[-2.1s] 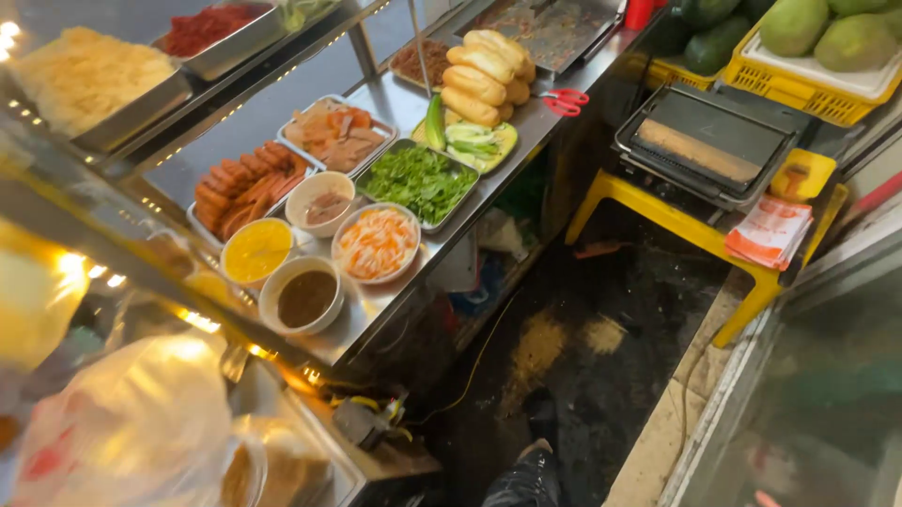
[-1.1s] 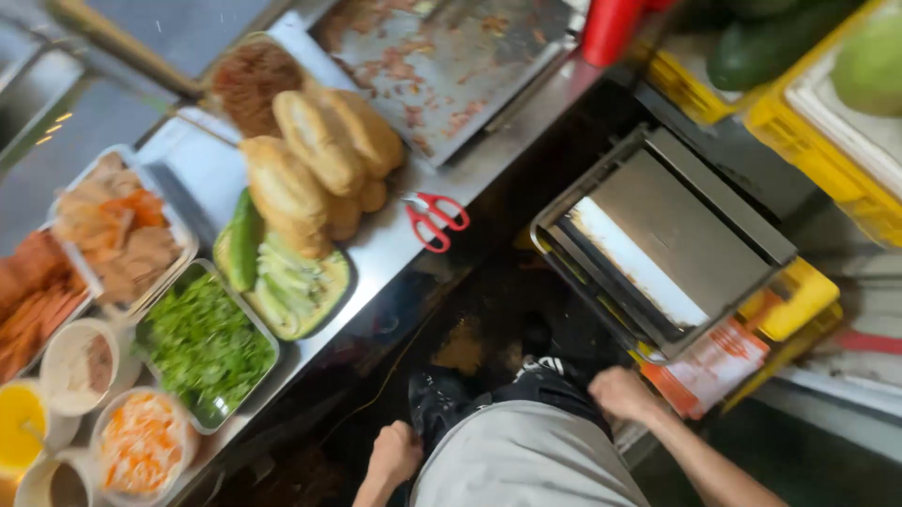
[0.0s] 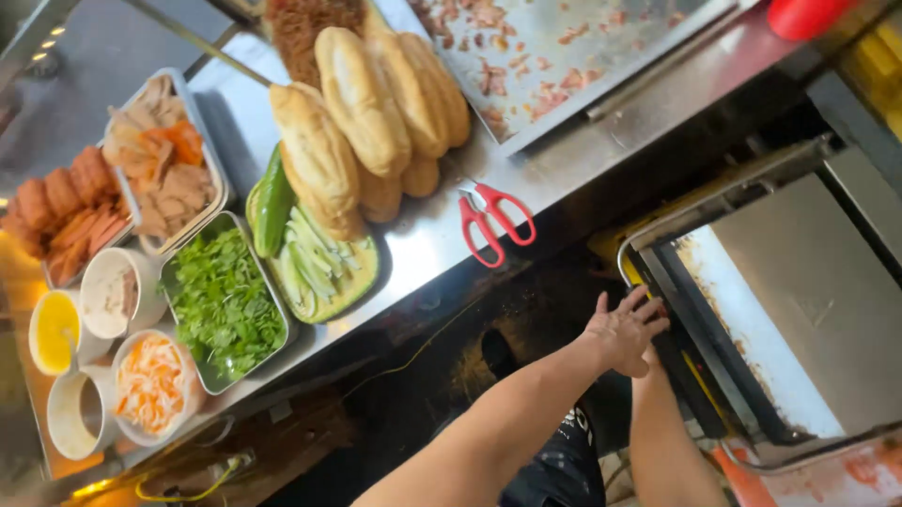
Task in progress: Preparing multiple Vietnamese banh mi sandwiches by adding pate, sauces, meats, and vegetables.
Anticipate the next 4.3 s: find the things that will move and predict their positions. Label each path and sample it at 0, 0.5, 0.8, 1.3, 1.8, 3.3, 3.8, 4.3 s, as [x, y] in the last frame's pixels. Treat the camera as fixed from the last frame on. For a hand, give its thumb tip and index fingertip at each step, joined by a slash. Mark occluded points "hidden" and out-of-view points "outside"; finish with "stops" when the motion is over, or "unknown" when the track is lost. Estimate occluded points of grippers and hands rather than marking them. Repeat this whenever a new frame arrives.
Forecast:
split baguette roll: [314, 151] [318, 129] [317, 130] [258, 295] [178, 361] [56, 467] [64, 453] [72, 455]
left hand: [640, 372]/[666, 327] [334, 134]/[267, 126] [297, 129]/[268, 122] [195, 339]/[188, 309] [111, 429]/[67, 383] [47, 506]/outside [47, 495]/outside [54, 500]/outside
right hand: [608, 370]/[630, 359] [624, 375]/[623, 362] [622, 354]/[620, 341] [218, 340]/[221, 244] [151, 385]/[115, 300] [57, 384]/[50, 364] [42, 347]/[52, 332] [72, 307]/[75, 302]

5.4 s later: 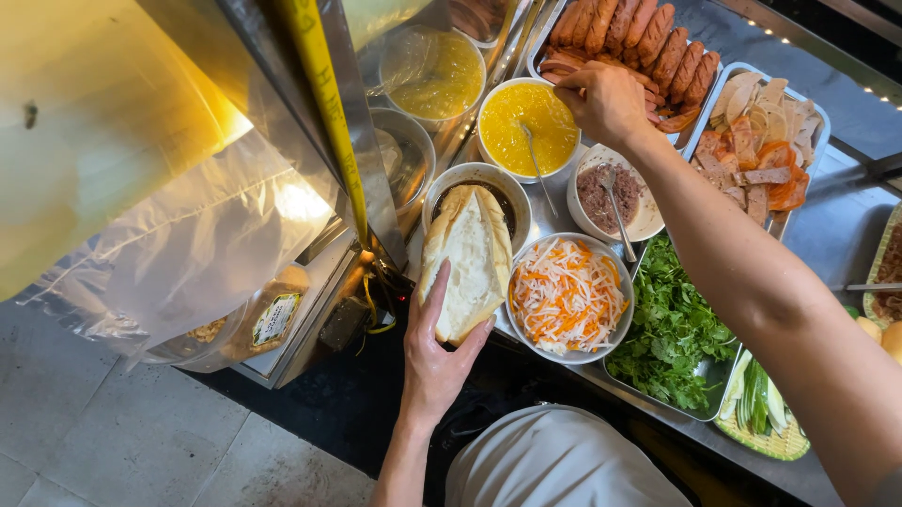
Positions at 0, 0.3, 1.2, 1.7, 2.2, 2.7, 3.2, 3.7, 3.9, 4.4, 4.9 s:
split baguette roll: [467, 262] [464, 264] [472, 276] [473, 272] [455, 274] [465, 272] [512, 278] [711, 389] [790, 494] outside outside
left hand: [488, 321]/[445, 259] [488, 324]/[446, 261] [487, 337]/[454, 269] [485, 331]/[453, 265] [470, 332]/[437, 270] [477, 332]/[448, 268] [511, 343]/[497, 269] [666, 452]/[693, 373] outside/[773, 476] outside outside
right hand: [561, 92]/[559, 88] [536, 89]/[534, 83] [532, 93]/[531, 90] [524, 82]/[525, 81] [519, 85]/[525, 87] [581, 127]/[580, 123] [671, 191]/[649, 184] outside outside outside outside

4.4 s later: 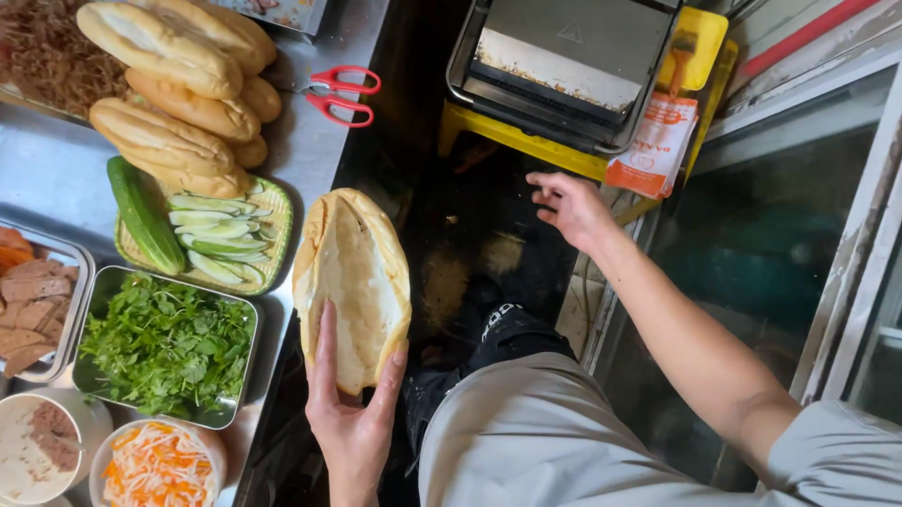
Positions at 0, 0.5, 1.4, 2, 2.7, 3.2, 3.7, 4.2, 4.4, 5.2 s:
split baguette roll: [352, 290] [308, 344] outside outside outside outside outside outside outside outside
metal pate spoon: [68, 448] [68, 448] [68, 448] [68, 448] [68, 448] [68, 448] [68, 448] [66, 454] [61, 438] [84, 419]
left hand: [397, 353]/[326, 305] [373, 381]/[281, 367] outside outside outside outside outside outside outside outside
right hand: [554, 176]/[545, 187] [564, 210]/[562, 205] outside outside outside outside outside [84, 489]/[30, 470] [62, 464]/[22, 441] [48, 419]/[65, 422]

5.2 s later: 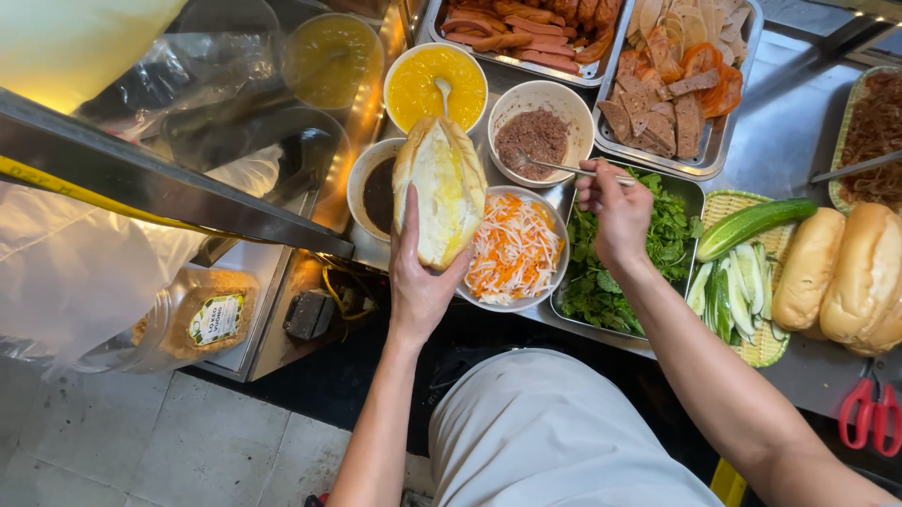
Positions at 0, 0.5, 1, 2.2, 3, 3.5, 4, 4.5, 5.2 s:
split baguette roll: [440, 192] [446, 150] [460, 165] [879, 377] outside outside outside outside outside
metal pate spoon: [567, 169] [510, 238] [555, 135] hidden hidden [655, 209] [655, 209] hidden hidden
left hand: [470, 251]/[408, 185] [487, 224]/[411, 140] [486, 255]/[419, 168] [837, 439]/[861, 335] outside outside outside outside outside
right hand: [599, 166]/[580, 167] [558, 266]/[548, 252] [623, 130]/[599, 131] outside outside outside outside outside outside

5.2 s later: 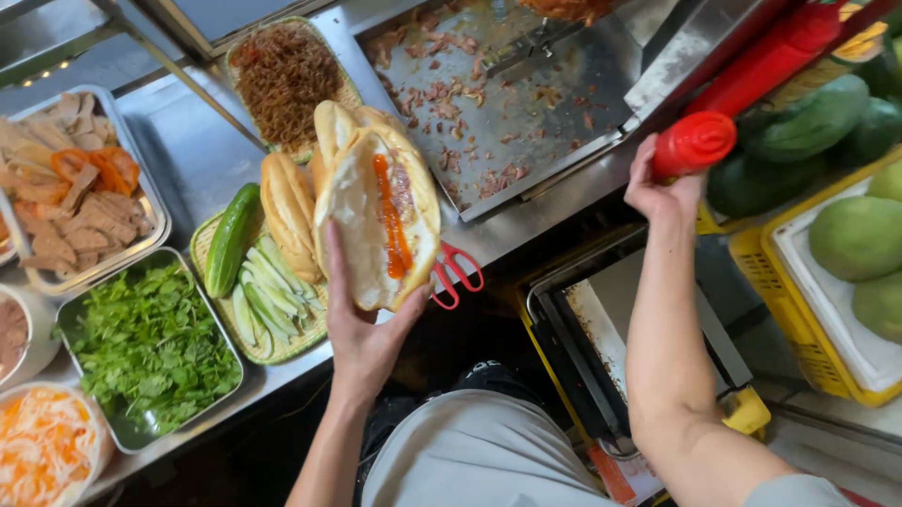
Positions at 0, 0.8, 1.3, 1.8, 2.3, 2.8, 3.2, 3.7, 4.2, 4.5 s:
split baguette roll: [376, 218] [263, 348] outside outside outside outside outside outside [159, 435] [168, 397]
red squeeze bottle: [688, 148] hidden hidden hidden hidden hidden hidden [646, 142] [646, 142] hidden
metal tongs: hidden hidden hidden outside outside outside outside outside [301, 331] [299, 281]
left hand: [427, 294]/[328, 221] [344, 383]/[207, 377] outside outside outside outside outside outside [205, 480]/[113, 434] [229, 426]/[124, 409]

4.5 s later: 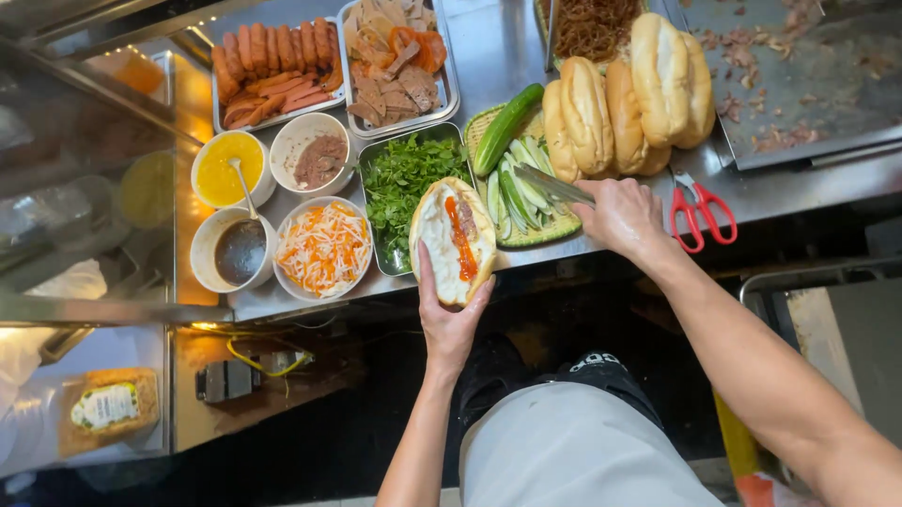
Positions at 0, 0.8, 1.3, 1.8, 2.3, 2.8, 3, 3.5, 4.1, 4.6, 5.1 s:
split baguette roll: [452, 241] [470, 197] [448, 202] [381, 182] [322, 198] [326, 178] [325, 171] [306, 152] [255, 189] [272, 158] [284, 153]
metal tongs: [560, 189] [536, 182] [563, 181] [473, 154] [435, 107] [429, 61] [428, 61] [380, 71] [348, 82] [353, 85] [424, 14]
cucumber strip: [524, 177] [468, 180] [448, 187] [379, 166] [322, 183] [326, 161] [325, 156] [308, 138] [270, 189] [285, 158] hidden
cucumber strip: hidden hidden [521, 170] [391, 200] [332, 219] [336, 197] [337, 189] [317, 172] [266, 205] [282, 174] [294, 168]
brown pork loaf strip: [403, 58] [403, 58] [403, 58] [403, 58] [403, 58] [403, 58] [397, 66] [326, 112] [266, 163] [281, 135] [292, 127]
left hand: [491, 283]/[418, 238] [510, 239]/[434, 202] [487, 240]/[414, 205] [436, 214]/[350, 194] [373, 232]/[292, 209] [375, 209]/[295, 189] [376, 200]/[294, 182] [356, 182]/[270, 163] [306, 215]/[222, 200] [318, 184]/[235, 166] [328, 181]/[250, 160]
right hand: [576, 207]/[579, 183] [560, 206]/[563, 183] [575, 203]/[581, 181] [487, 187]/[499, 157] [448, 130]/[449, 102] [450, 76]/[441, 49] [449, 73]/[440, 53] [408, 68]/[404, 62] [367, 82]/[356, 71] [381, 82]/[376, 74] [437, 30]/[441, 9]

